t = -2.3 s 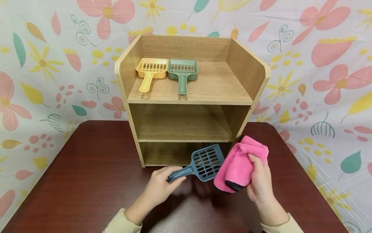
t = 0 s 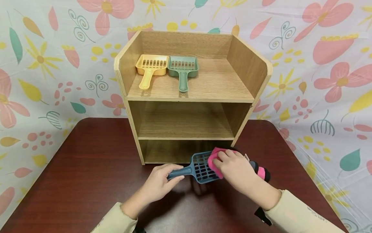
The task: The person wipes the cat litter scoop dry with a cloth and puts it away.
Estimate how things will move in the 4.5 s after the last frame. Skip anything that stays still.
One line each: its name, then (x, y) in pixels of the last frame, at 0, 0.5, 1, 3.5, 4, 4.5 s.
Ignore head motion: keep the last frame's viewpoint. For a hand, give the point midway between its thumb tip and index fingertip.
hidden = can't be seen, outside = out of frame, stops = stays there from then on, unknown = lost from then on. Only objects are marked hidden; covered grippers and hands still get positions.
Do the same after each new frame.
blue litter scoop: (199, 168) (199, 166) (200, 166) (199, 171) (204, 158) (215, 114)
pink cloth with black trim: (222, 163) (220, 166) (226, 161) hidden (233, 194) (232, 195)
left hand: (189, 173) (193, 172) (192, 173) (187, 173) (187, 162) (196, 124)
right hand: (225, 162) (215, 167) (227, 163) unknown

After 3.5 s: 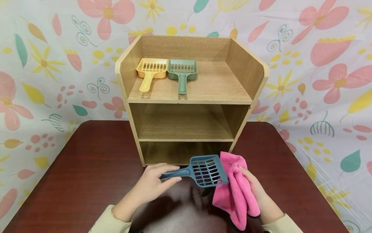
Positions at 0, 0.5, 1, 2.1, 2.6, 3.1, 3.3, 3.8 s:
blue litter scoop: (199, 172) (203, 159) (214, 115) (212, 85) (214, 85) (214, 79) (213, 77) (212, 75)
left hand: (186, 174) (186, 162) (195, 125) (218, 106) (223, 109) (226, 100) (226, 97) (223, 95)

